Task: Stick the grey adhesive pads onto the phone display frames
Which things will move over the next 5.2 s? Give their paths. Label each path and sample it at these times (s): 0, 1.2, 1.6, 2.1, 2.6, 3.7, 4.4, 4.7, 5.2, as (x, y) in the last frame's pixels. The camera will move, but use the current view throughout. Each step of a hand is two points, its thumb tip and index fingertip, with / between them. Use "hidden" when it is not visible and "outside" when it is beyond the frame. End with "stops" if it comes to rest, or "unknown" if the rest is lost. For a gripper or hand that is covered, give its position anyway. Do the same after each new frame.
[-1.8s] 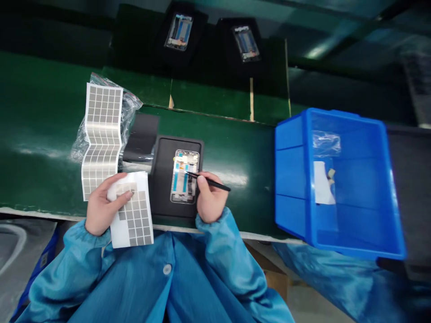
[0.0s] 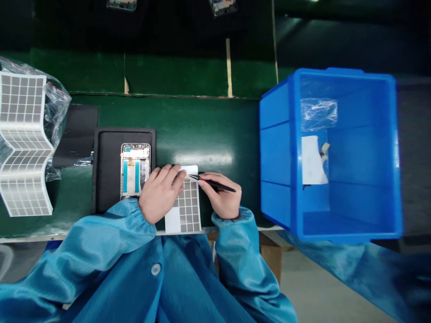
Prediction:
black tweezers: (213, 183) (216, 185) (193, 184) (173, 186) (164, 172) (161, 161) stops
short sheet of grey adhesive pads: (182, 200) (173, 203) stops
small grey adhesive pad: hidden (178, 182) (157, 185) (140, 186) (134, 171) (133, 164) stops
left hand: (182, 186)/(185, 171) (171, 185)/(171, 184) (153, 186)/(152, 187) (135, 186)/(136, 187) (102, 175)/(96, 162) (128, 179)/(125, 166) stops
right hand: (199, 181)/(200, 177) (198, 182)/(203, 178) (175, 183)/(179, 180) (158, 185)/(162, 180) (148, 168)/(156, 166) (145, 159)/(153, 161) stops

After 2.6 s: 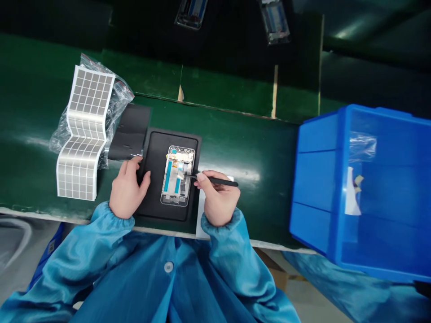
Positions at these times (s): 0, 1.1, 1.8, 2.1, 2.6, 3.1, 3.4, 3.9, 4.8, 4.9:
black tweezers: (213, 179) (207, 169) stops
left hand: (146, 172)/(141, 158) (170, 180)/(169, 167) (171, 180)/(170, 166) (171, 180)/(169, 167) (171, 180)/(169, 167) (174, 183)/(176, 168) stops
right hand: (198, 173)/(202, 172) (192, 164)/(197, 167) stops

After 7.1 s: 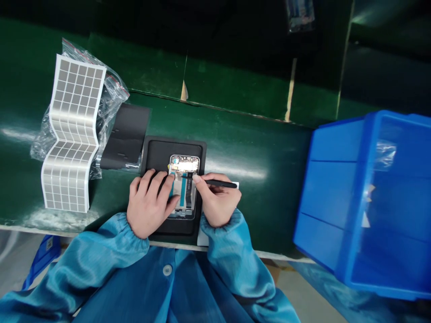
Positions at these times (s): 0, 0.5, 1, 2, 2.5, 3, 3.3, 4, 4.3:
black tweezers: (212, 181) (211, 181) (211, 181) (211, 180) (211, 181) (211, 181) (226, 179) (216, 181) (220, 180)
right hand: (195, 176)/(200, 178) (194, 175)/(199, 178) (194, 175)/(199, 178) (194, 175)/(199, 178) (194, 175)/(200, 178) (194, 176)/(201, 178) (211, 173)/(217, 177) (201, 175)/(206, 179) (205, 175)/(211, 178)

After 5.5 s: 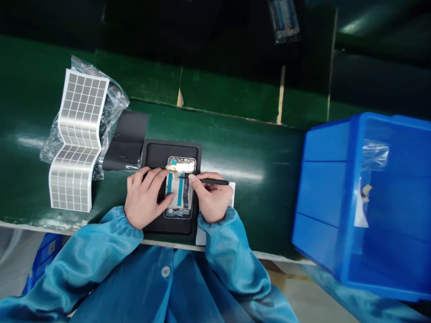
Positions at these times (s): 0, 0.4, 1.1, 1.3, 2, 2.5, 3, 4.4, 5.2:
black tweezers: (206, 180) (205, 180) (205, 180) (205, 180) (206, 181) (210, 180) (211, 179) (210, 179) (239, 190)
left hand: (172, 191)/(168, 171) (172, 191)/(168, 172) (172, 192)/(172, 176) (172, 192)/(174, 177) (172, 193)/(175, 176) (171, 193)/(178, 176) (171, 198)/(174, 176) (170, 203)/(173, 178) (137, 208)/(129, 209)
right hand: (191, 175)/(196, 178) (190, 175)/(195, 178) (190, 175)/(195, 178) (189, 175)/(195, 178) (190, 176)/(196, 178) (196, 174)/(201, 177) (198, 173)/(204, 176) (197, 173)/(202, 174) (228, 191)/(221, 183)

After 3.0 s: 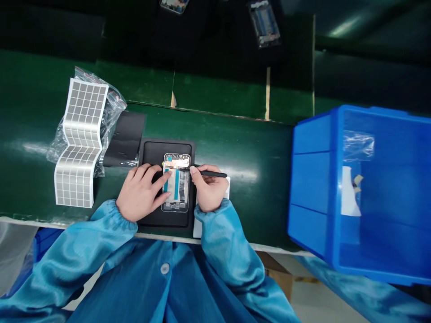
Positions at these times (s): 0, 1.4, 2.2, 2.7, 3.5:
black tweezers: (204, 172) (203, 172) (229, 181) (211, 189) (217, 186)
left hand: (168, 192)/(170, 172) (168, 197)/(169, 173) (136, 203)/(129, 204) (136, 203)/(130, 201) (142, 183)/(138, 173)
right hand: (191, 167)/(198, 170) (190, 167)/(196, 168) (219, 182)/(213, 175) (196, 190)/(197, 181) (199, 184)/(196, 177)

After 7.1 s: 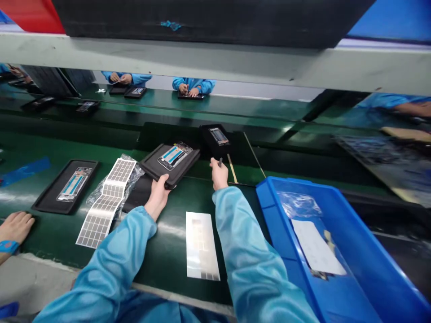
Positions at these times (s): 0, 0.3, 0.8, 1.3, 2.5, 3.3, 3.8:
black tweezers: (220, 162) (212, 202) (208, 219) (207, 218) (213, 215) (224, 226) (221, 226)
short sheet of grey adhesive pads: (201, 245) (201, 245) (206, 241) (198, 236) (204, 231) (210, 234) (210, 233)
black tray with phone display frame: (170, 161) (176, 154) (183, 158) (189, 163) (164, 243) (164, 237) (164, 237)
black tray stack with phone display frame: (170, 174) (176, 165) (189, 172) (193, 173) stops
left hand: (168, 174)/(165, 171) (188, 166)/(184, 170) (176, 168)/(172, 172) (176, 172)/(174, 184) (136, 268)/(130, 280) (203, 249)/(198, 220) (204, 250)/(200, 220)
right hand: (209, 159)/(208, 163) (204, 208)/(207, 199) (201, 224)/(201, 215) (201, 223)/(203, 218) (209, 223)/(205, 213) (213, 226)/(216, 223) (211, 226)/(214, 223)

